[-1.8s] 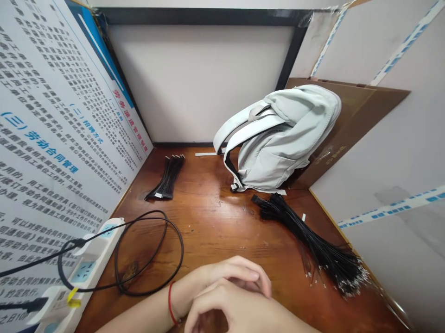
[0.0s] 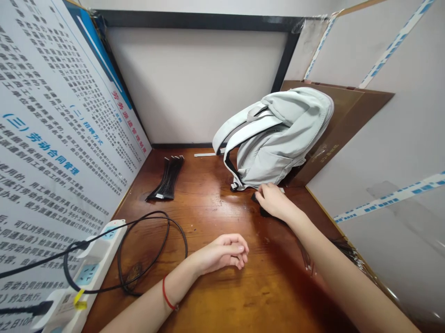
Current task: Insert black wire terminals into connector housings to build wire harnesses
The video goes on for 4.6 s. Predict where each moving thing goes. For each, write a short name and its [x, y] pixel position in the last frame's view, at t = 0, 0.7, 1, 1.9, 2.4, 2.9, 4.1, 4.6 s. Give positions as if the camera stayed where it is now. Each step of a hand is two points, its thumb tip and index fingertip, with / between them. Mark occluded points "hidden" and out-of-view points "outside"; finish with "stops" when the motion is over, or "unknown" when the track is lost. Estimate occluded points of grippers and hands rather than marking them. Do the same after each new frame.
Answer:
black wire harness with labeled connector: [264, 205] hidden [220, 211] [215, 208] [219, 216] [223, 222] [219, 208] [218, 207]
small white connector housing: hidden hidden hidden hidden hidden [235, 213] [210, 184] [207, 184]
left hand: [246, 247]/[246, 252] [243, 214]/[279, 244] [227, 198]/[232, 189] [220, 195]/[219, 195] [228, 223]/[221, 217] [223, 207]/[224, 201] [207, 183]/[201, 182] [206, 184]/[198, 182]
right hand: [258, 194]/[259, 196] [286, 209]/[293, 212] [226, 251]/[225, 256] [220, 226]/[224, 235] [230, 228]/[228, 234] [234, 215]/[239, 205] [205, 186]/[210, 181] [208, 183]/[210, 182]

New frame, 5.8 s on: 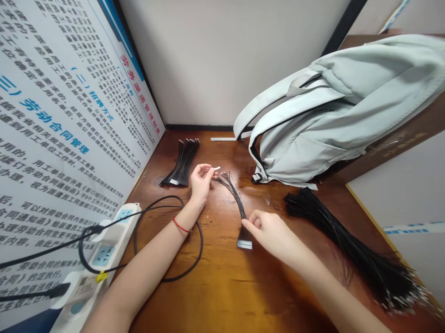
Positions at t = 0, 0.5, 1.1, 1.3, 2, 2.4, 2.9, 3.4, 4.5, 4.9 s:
black wire harness with labeled connector: [239, 203] [237, 187] [240, 176] [241, 175] [240, 179] [247, 182] [239, 197] [257, 192] [252, 186] [253, 187]
small white connector housing: [216, 168] [222, 177] [239, 192] [240, 192] hidden hidden hidden [213, 168] [218, 166] [217, 165]
left hand: [216, 168]/[210, 168] [223, 175]/[214, 169] [241, 197]/[239, 199] [241, 196]/[237, 199] [221, 171]/[219, 172] [210, 163]/[208, 164] [224, 171]/[222, 171] [215, 168]/[212, 163] stops
right hand: [244, 218]/[251, 228] [241, 198]/[247, 201] [241, 188]/[247, 188] [241, 188]/[247, 188] [243, 195]/[245, 188] [251, 200]/[247, 201] [215, 155]/[215, 158] [223, 165]/[224, 164] [218, 169]/[218, 173] [218, 169]/[218, 172]

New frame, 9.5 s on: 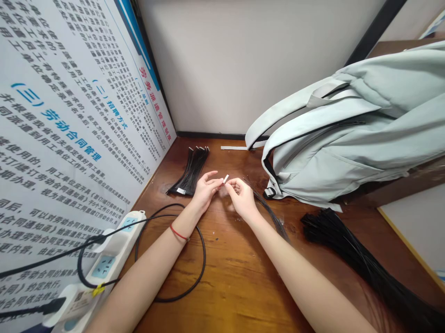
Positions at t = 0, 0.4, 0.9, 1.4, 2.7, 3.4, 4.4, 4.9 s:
black wire harness with labeled connector: [264, 204] [264, 205] [264, 205] [245, 196] [267, 209] [260, 203] [249, 198] [256, 205]
right hand: [226, 184]/[226, 187] [226, 185]/[226, 188] [225, 184]/[226, 187] [235, 175]/[230, 177] [279, 245]/[277, 245] [270, 222]/[267, 224] [255, 200]/[256, 206] [267, 191]/[263, 195]

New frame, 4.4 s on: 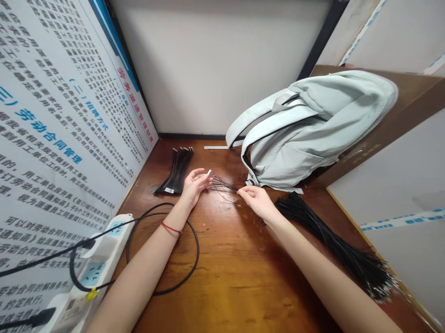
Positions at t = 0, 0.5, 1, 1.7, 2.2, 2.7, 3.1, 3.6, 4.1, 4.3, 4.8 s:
black wire harness with labeled connector: [234, 189] [239, 194] [229, 190] [222, 186] [246, 197] stops
right hand: [238, 190]/[240, 195] [247, 180]/[244, 185] [231, 189]/[228, 192] [212, 177]/[212, 177] [216, 175]/[215, 178] stops

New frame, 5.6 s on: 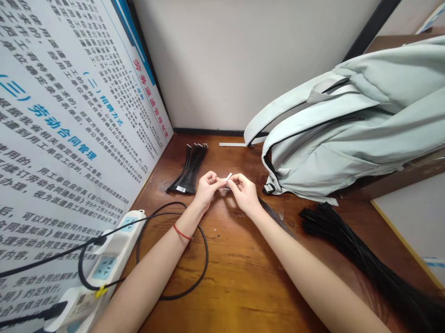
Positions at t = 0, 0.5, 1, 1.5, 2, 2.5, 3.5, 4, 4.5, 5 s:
black wire harness with labeled connector: [264, 205] [264, 205] [235, 188] [259, 203] [260, 204] [251, 196] [237, 193] [234, 195] stops
left hand: [228, 180]/[214, 181] [224, 176]/[215, 174] [227, 177]/[219, 172] [226, 178]/[218, 173] [226, 178]/[218, 173] [227, 178]/[219, 172] [228, 177]/[224, 171] [230, 179]/[227, 174] stops
right hand: [227, 180]/[228, 184] [229, 181]/[229, 184] [234, 180]/[230, 182] [283, 226]/[278, 226] [283, 230]/[278, 228] [260, 203]/[254, 205] [230, 177]/[231, 178] [230, 178]/[230, 180] [230, 179]/[229, 183] [230, 179]/[230, 183]

